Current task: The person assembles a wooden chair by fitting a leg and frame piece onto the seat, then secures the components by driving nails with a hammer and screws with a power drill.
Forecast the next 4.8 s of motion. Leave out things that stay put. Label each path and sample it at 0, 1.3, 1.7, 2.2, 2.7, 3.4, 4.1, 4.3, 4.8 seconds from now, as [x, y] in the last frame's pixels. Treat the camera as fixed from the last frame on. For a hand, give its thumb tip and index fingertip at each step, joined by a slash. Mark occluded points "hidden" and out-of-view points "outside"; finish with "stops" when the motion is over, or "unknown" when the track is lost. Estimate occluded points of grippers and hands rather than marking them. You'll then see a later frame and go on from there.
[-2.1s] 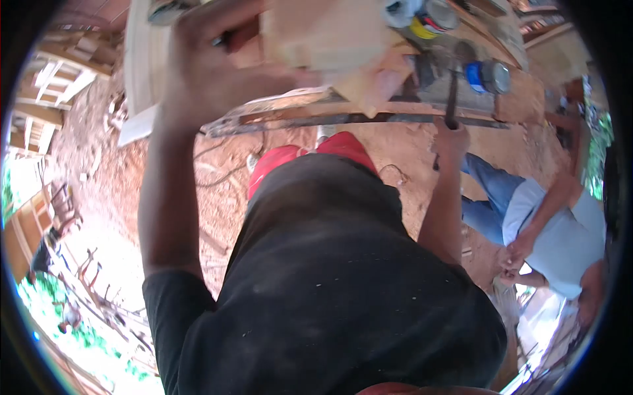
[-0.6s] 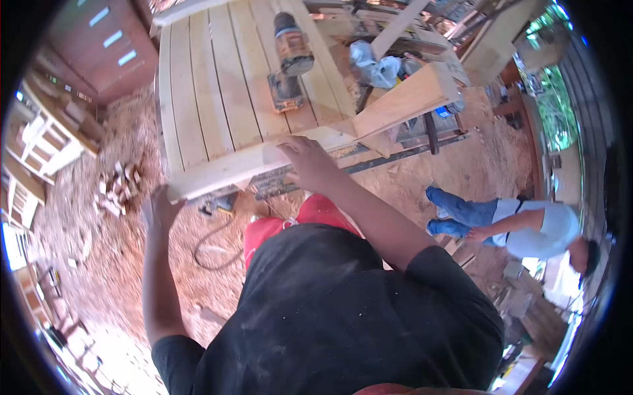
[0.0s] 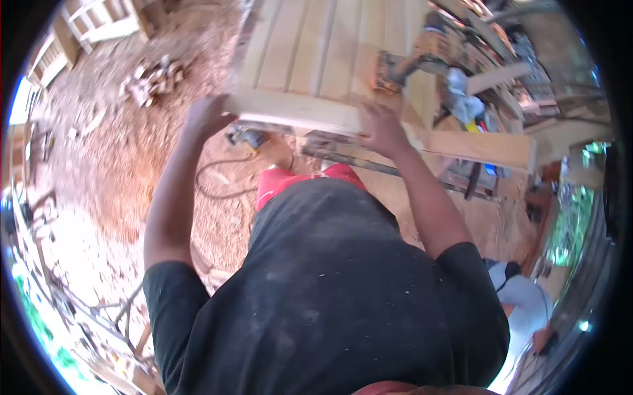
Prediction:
orange and black cordless drill: [420, 57] [420, 57] [420, 55] [392, 26] [349, 102] [269, 102] [246, 92] [247, 93] [233, 90]
left hand: [233, 116]/[227, 103] [224, 121]/[215, 117] [239, 108]/[240, 114] [235, 107]/[238, 112] [235, 107]/[239, 111] [284, 114]/[283, 125] [287, 113]/[289, 123] [286, 114]/[289, 122] [289, 120]/[290, 126]
right hand: [359, 137]/[360, 105] [392, 116]/[405, 94] [395, 72]/[406, 56] [382, 40]/[391, 19] [363, 129]/[370, 114] [308, 127]/[304, 108] [285, 114]/[281, 102] [284, 115]/[283, 103] [273, 112]/[272, 101]

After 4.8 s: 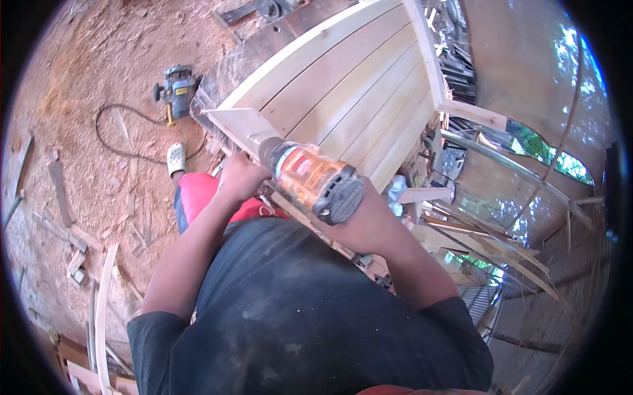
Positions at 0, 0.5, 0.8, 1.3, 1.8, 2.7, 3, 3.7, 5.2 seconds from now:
orange and black cordless drill: [313, 180] [318, 173] [322, 169] [322, 175] [319, 178] [310, 177] [310, 176] [344, 171] [335, 169]
left hand: [270, 168]/[260, 165] [276, 168]/[257, 168] [278, 168]/[260, 171] [280, 169]/[256, 163] [282, 164]/[253, 158] [281, 162]/[261, 156] [279, 158]/[259, 155] [280, 165]/[262, 163] [277, 166]/[267, 168]
right hand: [312, 210]/[310, 187] [308, 212]/[310, 185] [308, 212]/[312, 183] [308, 212]/[306, 184] [294, 212]/[293, 173] [282, 209]/[293, 164] [283, 206]/[293, 167] [336, 214]/[326, 185] [314, 214]/[310, 185]

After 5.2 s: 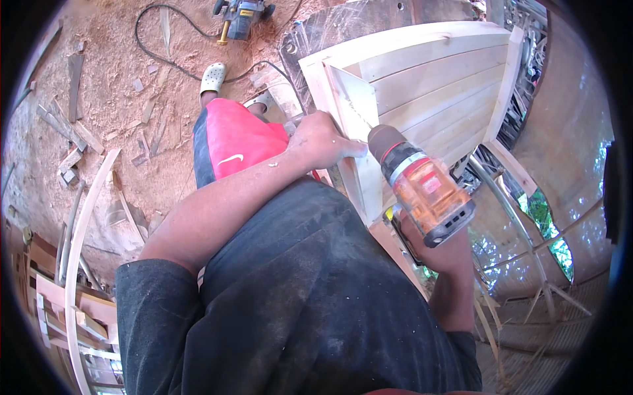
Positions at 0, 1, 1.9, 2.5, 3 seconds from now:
orange and black cordless drill: [423, 186] [407, 162] [405, 163] [400, 161] [399, 159]
left hand: [361, 149]/[342, 142] [356, 149]/[335, 138] [355, 147]/[332, 132] stops
right hand: [398, 224]/[404, 195] [387, 201]/[392, 171] [382, 199]/[393, 166] [382, 196]/[391, 162] [381, 195]/[390, 160]

